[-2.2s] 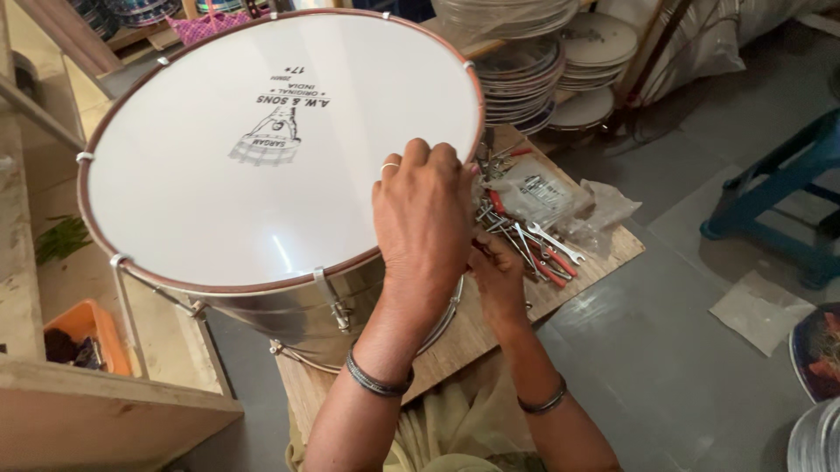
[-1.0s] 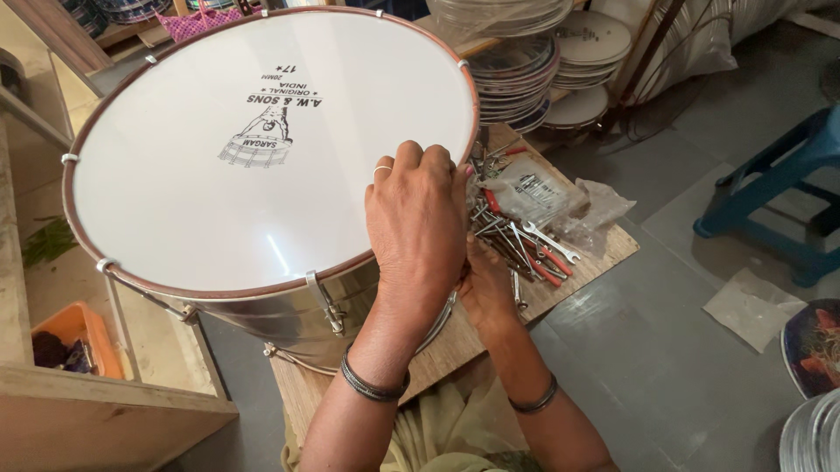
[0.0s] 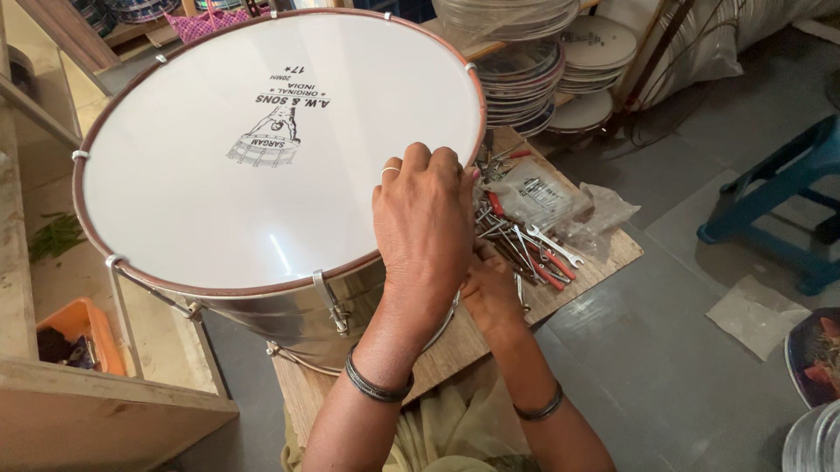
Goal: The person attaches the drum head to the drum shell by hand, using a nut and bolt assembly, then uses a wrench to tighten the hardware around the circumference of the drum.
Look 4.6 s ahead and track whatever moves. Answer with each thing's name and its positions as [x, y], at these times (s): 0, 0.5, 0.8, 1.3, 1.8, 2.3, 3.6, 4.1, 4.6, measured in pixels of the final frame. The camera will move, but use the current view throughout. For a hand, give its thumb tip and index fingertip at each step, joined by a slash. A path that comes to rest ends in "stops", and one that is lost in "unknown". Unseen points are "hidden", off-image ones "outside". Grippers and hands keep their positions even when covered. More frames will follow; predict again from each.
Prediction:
right hand: [467, 250]/[462, 240] [464, 248]/[462, 241] [462, 250]/[467, 236] [464, 250]/[465, 237] [463, 251]/[460, 245] [466, 247]/[490, 199] [482, 197]/[547, 134] [459, 236]/[485, 206] [471, 236]/[473, 228]

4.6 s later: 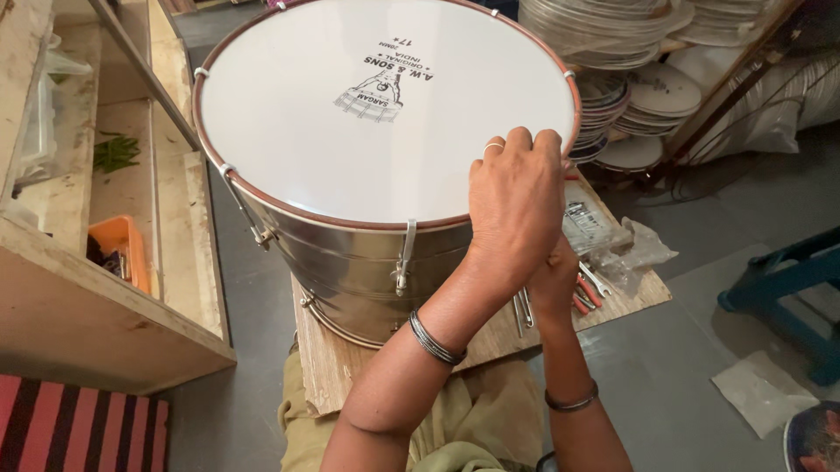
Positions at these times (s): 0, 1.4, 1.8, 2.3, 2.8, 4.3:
left hand: [559, 167]/[544, 164] [557, 171]/[540, 168] [560, 170]/[540, 164] [490, 176]/[480, 170] [553, 216]/[562, 164] [554, 186]/[557, 152]

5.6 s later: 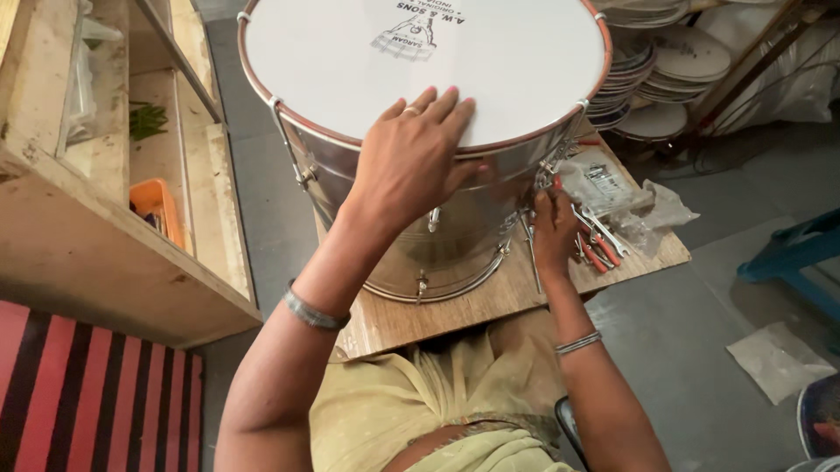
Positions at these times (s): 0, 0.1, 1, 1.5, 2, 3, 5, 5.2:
steel drum with white head: [423, 118] [420, 112] [404, 108] [369, 140] [323, 173] [322, 216] [456, 193] [451, 187]
left hand: [479, 176]/[467, 100] [474, 170]/[462, 103] [416, 240]/[394, 187] [293, 332]/[275, 274] [124, 348]/[119, 292] [178, 375]/[186, 367] [228, 340]/[258, 318] [214, 305]/[242, 285]
right hand: [540, 196]/[537, 199] [531, 209]/[526, 211] [529, 207]/[517, 202] [548, 198]/[536, 198] [560, 177]/[538, 190] [557, 186]/[539, 197] [656, 119]/[636, 130] [656, 107]/[638, 117]

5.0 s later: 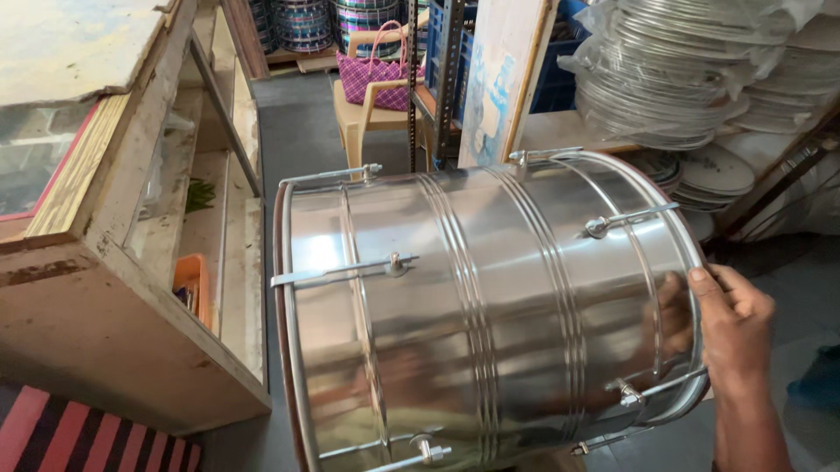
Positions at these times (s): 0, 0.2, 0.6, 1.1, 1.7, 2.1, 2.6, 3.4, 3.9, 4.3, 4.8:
steel drum with white head: [486, 315] [481, 308] [469, 306] [455, 296] [446, 297] [428, 271] [397, 257] [410, 256] [430, 257] [431, 259] [414, 255]
left hand: [233, 454]/[268, 428] [226, 414]/[258, 390] [239, 341]/[263, 327] [306, 325]/[283, 263] [284, 312]/[291, 276] [278, 262]/[289, 228] [254, 253]/[266, 239] [272, 251]/[273, 260] [298, 258]/[290, 245] [306, 249]/[294, 236] [290, 249]/[279, 233]
right hand: [692, 273]/[672, 278] [691, 261]/[672, 265] [677, 250]/[664, 249] [667, 269]/[653, 269] [660, 265]/[654, 277] [641, 266]/[634, 272] [623, 343]/[615, 337] [570, 370]/[577, 359] [566, 362]/[584, 348] [601, 354]/[605, 358] [731, 352]/[728, 349]

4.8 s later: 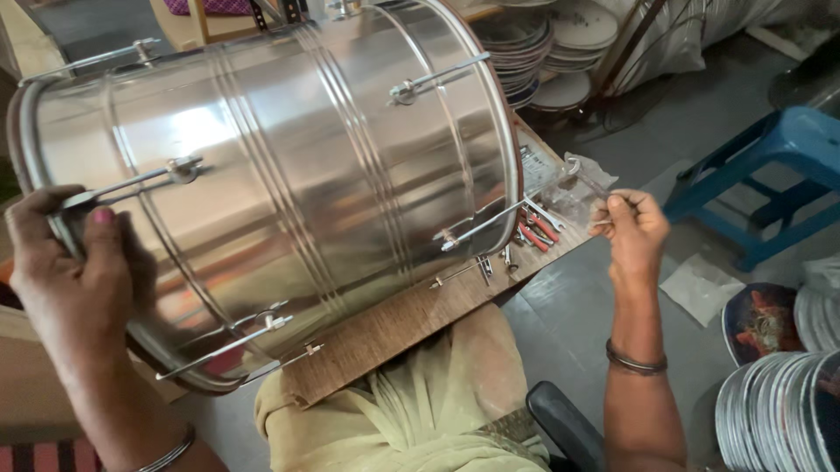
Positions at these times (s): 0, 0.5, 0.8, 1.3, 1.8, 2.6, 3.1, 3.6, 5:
steel drum with white head: [276, 184] [288, 196] [284, 200] [262, 192] [254, 193] [282, 194] [293, 196] [291, 195] [311, 193]
open-ended steel wrench: [601, 195] [604, 125] [501, 144] [464, 99] [430, 34] [473, 126] [418, 43] [435, 121] [469, 63]
left hand: [95, 217]/[66, 200] [117, 218]/[82, 201] [130, 217]/[85, 201] [115, 210]/[66, 189] [117, 215]/[61, 194] [124, 213]/[71, 194] [132, 216]/[82, 198] [129, 218]/[79, 200] [362, 112]/[318, 62]
right hand: [613, 197]/[611, 195] [595, 162]/[604, 147] [498, 149]/[502, 126] [466, 78]/[488, 58] outside [474, 122]/[484, 110] outside [452, 133]/[457, 121] [503, 54]/[503, 46]

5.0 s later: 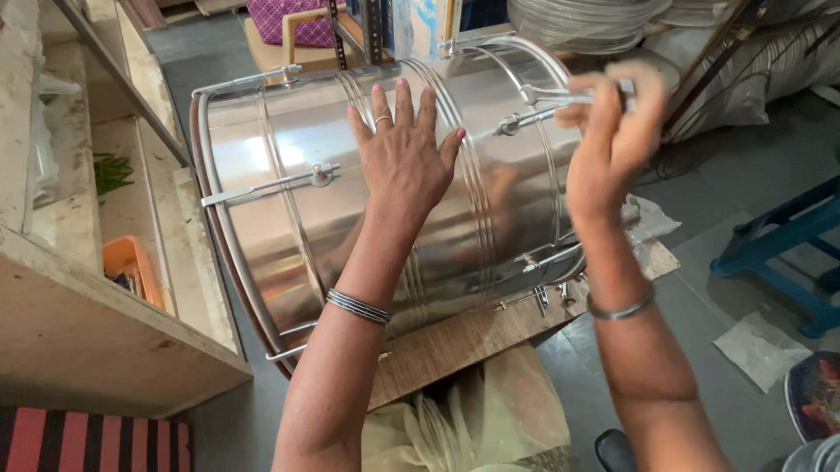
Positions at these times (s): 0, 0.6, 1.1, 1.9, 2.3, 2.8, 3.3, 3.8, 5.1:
open-ended steel wrench: [575, 96] [544, 110] [554, 125] [541, 87] [520, 83] [508, 148] [521, 87] [519, 139] [531, 135]
right hand: [610, 90]/[610, 83] [548, 98]/[549, 80] [579, 122]/[585, 111] outside/[552, 64] outside/[516, 54] [560, 145]/[532, 152] outside/[520, 36] [522, 152]/[512, 158] [570, 131]/[552, 147]

